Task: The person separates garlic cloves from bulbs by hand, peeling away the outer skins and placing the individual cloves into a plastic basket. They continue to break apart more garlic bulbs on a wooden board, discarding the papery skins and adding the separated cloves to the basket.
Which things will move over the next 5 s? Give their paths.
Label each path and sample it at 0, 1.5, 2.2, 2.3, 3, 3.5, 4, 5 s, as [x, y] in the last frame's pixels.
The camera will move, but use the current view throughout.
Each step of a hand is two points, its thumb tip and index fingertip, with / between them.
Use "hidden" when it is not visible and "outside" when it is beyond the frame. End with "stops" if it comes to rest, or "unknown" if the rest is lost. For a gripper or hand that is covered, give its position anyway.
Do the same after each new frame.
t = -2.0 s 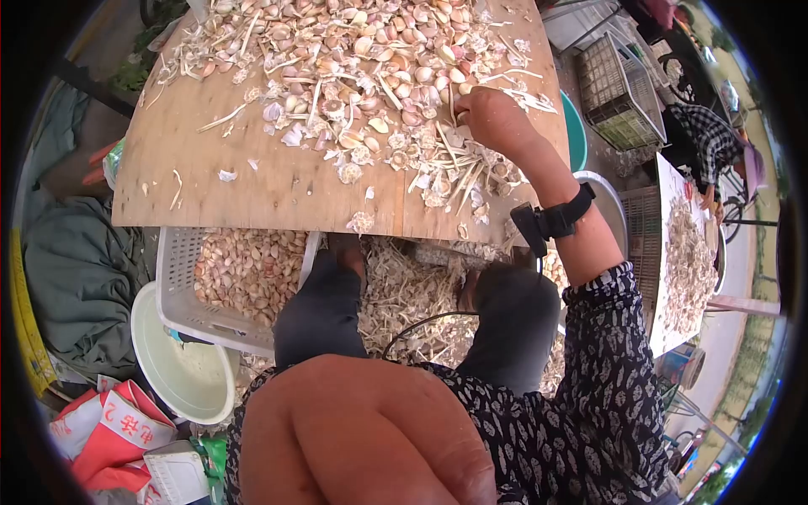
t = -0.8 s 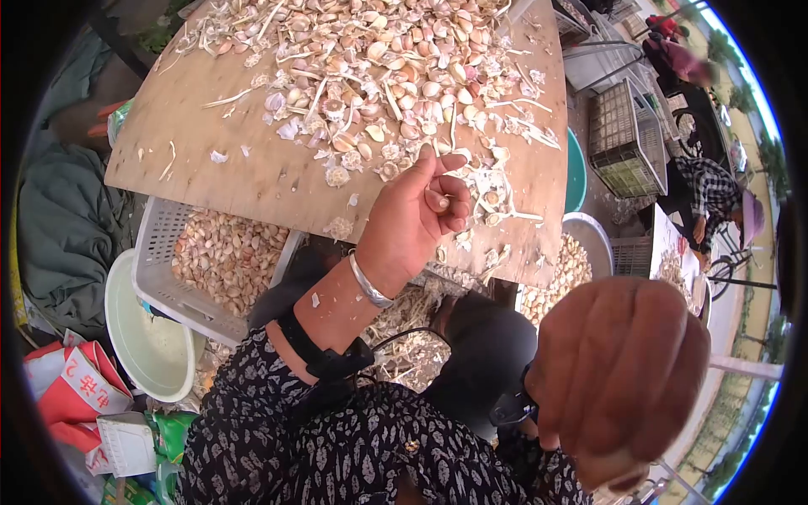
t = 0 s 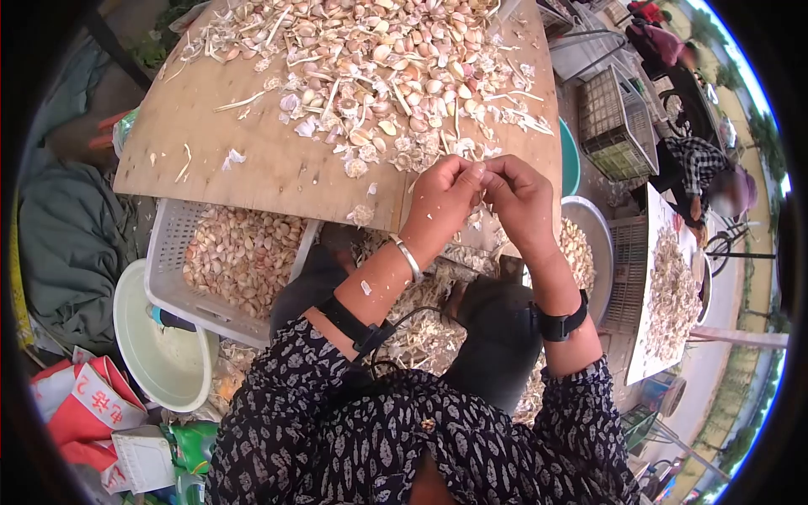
partial garlic bulb: [481, 174] [470, 125] [470, 140] [478, 159] hidden hidden hidden hidden
white garlic clove: hidden hidden hidden hidden [522, 146] outside hidden hidden
left hand: [482, 167]/[481, 177] [462, 122]/[459, 130] [466, 138]/[474, 132] [473, 157]/[484, 147] outside/[516, 494] [233, 235]/[234, 215] [362, 129]/[370, 123] [452, 243]/[434, 251]
right hand: [485, 172]/[479, 168] [475, 107]/[473, 117] [523, 127]/[519, 122] [531, 134]/[532, 128] [537, 137]/[514, 136] [626, 488]/outside [659, 453]/[631, 477] [463, 232]/[444, 248]

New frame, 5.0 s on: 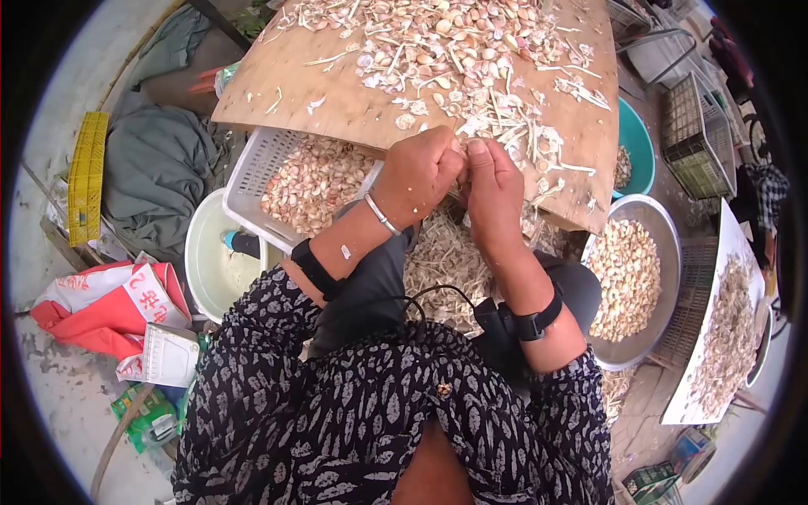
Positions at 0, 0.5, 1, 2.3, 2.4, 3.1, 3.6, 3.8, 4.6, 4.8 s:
tan garlic clove: hidden hidden [451, 102] [209, 254] [180, 282] hidden hidden hidden hidden hidden
handful of garlic cloves: hidden hidden hidden hidden hidden hidden [528, 108] [524, 108] [484, 97] [470, 94]
left hand: [461, 147]/[448, 158] [437, 92]/[443, 85] [447, 105]/[445, 96] [135, 391]/[148, 394] [158, 254]/[169, 257] [483, 131]/[491, 118] [521, 112]/[527, 103] [528, 119]/[522, 108] [325, 230]/[326, 209] [262, 243]/[293, 258]
right hand: [474, 143]/[459, 157] [534, 106]/[521, 104] [464, 102]/[459, 114] [377, 94]/[381, 79] [545, 94]/[542, 89] [539, 139]/[538, 120] [538, 123]/[542, 113] [539, 109]/[543, 113] [502, 115]/[504, 113] [529, 102]/[521, 100]

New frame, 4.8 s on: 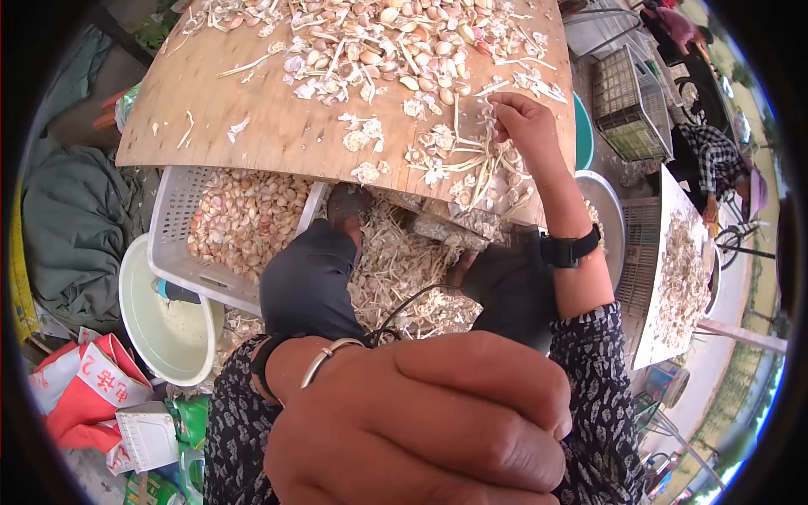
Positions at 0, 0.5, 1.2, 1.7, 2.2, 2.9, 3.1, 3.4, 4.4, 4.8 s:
handful of garlic cloves: [477, 129] [446, 137] [469, 147] [400, 101] [419, 123] [369, 116] [374, 116] [403, 125] [395, 131] [410, 133]
cream garlic clove: hidden hidden hidden hidden hidden hidden [428, 77] [470, 84] hidden hidden
left hand: outside [453, 152]/[458, 137] [471, 148]/[470, 141] [384, 78]/[408, 71] [385, 86]/[429, 85] [352, 86]/[365, 87] [358, 85]/[370, 87] [391, 90]/[406, 93] [369, 92]/[392, 97] [402, 96]/[415, 103]
right hand: [502, 110]/[491, 107] [453, 98]/[459, 94] [476, 149]/[470, 164] [468, 87]/[474, 83] [452, 132]/[449, 137] [433, 89]/[438, 85] [435, 82]/[439, 78] [481, 83]/[494, 105] [444, 87]/[449, 85] [448, 52]/[456, 51]

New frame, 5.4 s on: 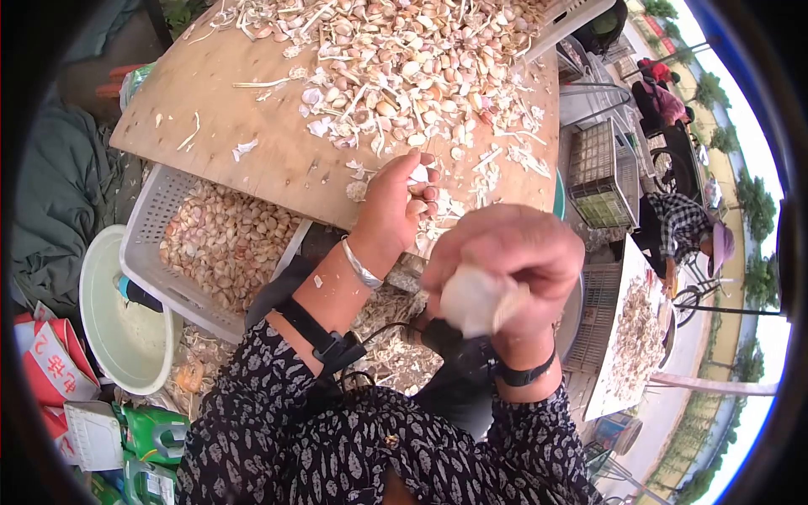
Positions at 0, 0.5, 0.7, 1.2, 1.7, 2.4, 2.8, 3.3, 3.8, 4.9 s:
handful of garlic cloves: [418, 187] [412, 189] [405, 189] [389, 166] [395, 167] [395, 176] [382, 162] [398, 168] [413, 173] hidden
large white garlic clove: hidden hidden hidden hidden [525, 204] [423, 195] hidden hidden hidden hidden
yellowish garlic clove: hidden hidden hidden hidden hidden hidden [440, 97] [510, 148] hidden hidden
left hand: [415, 153]/[426, 162] [407, 152]/[421, 161] [396, 152]/[413, 161] [368, 133]/[396, 131] [375, 134]/[403, 132] [373, 139]/[407, 138] [366, 133]/[385, 128] [382, 135]/[402, 132] [396, 141]/[416, 139] [445, 109]/[445, 108]
right hand: [492, 291]/[475, 242] [521, 502]/outside [495, 487]/[407, 496] [452, 122]/[460, 121] [550, 202]/[529, 174] [446, 215]/[450, 190] [451, 100]/[447, 99] [536, 148]/[511, 128] [584, 498]/outside [510, 146]/[500, 148]

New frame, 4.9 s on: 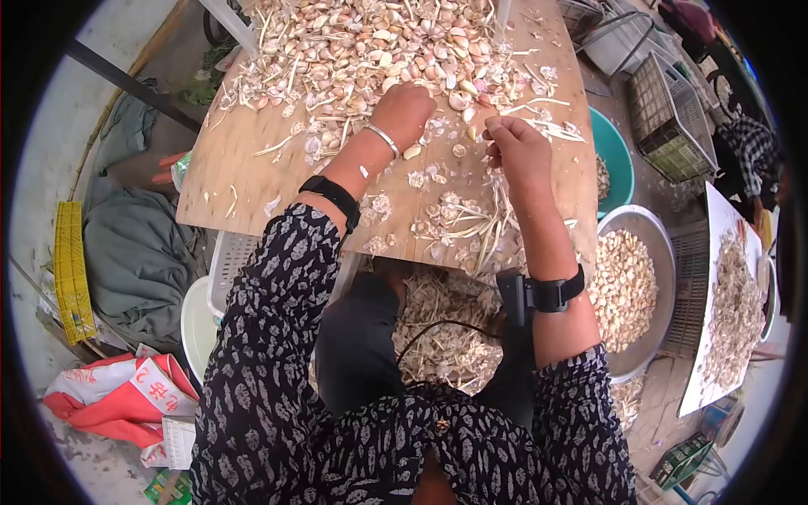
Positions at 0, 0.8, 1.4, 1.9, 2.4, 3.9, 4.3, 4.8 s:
small bunch of garlic cloves: hidden [570, 173] hidden hidden hidden [539, 188] [468, 192] hidden
pinkish garlic clove: hidden hidden hidden hidden [455, 110] [492, 125] [375, 178] [226, 272]
left hand: [426, 112]/[427, 111] [471, 117]/[471, 111] [485, 138]/[484, 125] [459, 106]/[464, 92] [469, 118]/[463, 103] [495, 117]/[497, 110] outside [227, 273]/[225, 254]
right hand: [493, 126]/[485, 131] [582, 154]/[568, 152] [529, 148]/[520, 154] [603, 294]/[571, 283] [607, 334]/[578, 313] [543, 150]/[533, 145] [470, 149]/[455, 149] [421, 153]/[411, 156]

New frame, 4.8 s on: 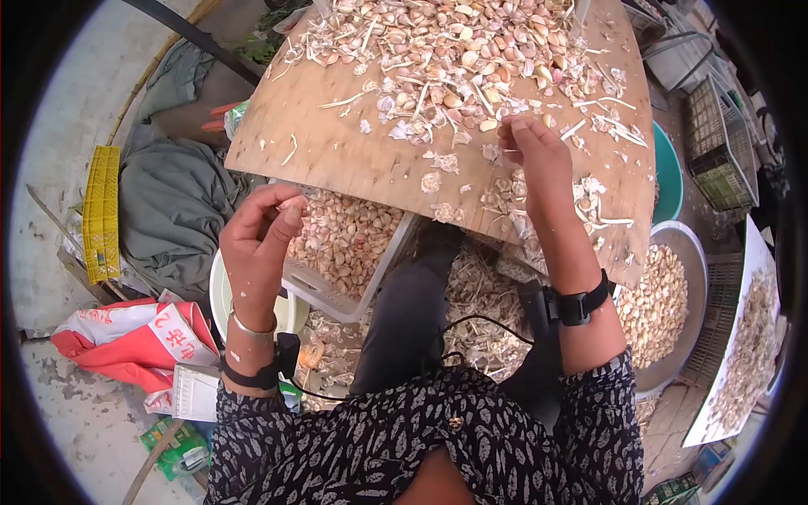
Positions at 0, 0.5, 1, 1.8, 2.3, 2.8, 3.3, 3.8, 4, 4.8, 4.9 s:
pinkish garlic clove: [293, 207] [350, 152] hidden hidden hidden hidden hidden hidden hidden hidden hidden
dry garlic stem piece: hidden hidden hidden hidden [467, 104] [524, 136] hidden hidden hidden hidden hidden
left hand: [294, 207]/[294, 188] [337, 154]/[346, 140] outside [411, 101]/[410, 92] [459, 114]/[466, 118] [513, 148]/[512, 132] [478, 86]/[481, 77] [505, 180]/[510, 162] [478, 138]/[485, 126] [495, 110]/[493, 102] [499, 106]/[500, 97]
right hand: [508, 124]/[495, 125] [515, 121]/[503, 120] [511, 127]/[498, 130] [519, 123]/[507, 126] [497, 116]/[487, 117] [545, 138]/[539, 133] [563, 129]/[550, 132] [585, 122]/[575, 118] [581, 124]/[570, 121] [575, 116]/[561, 118] [579, 117]/[567, 119]

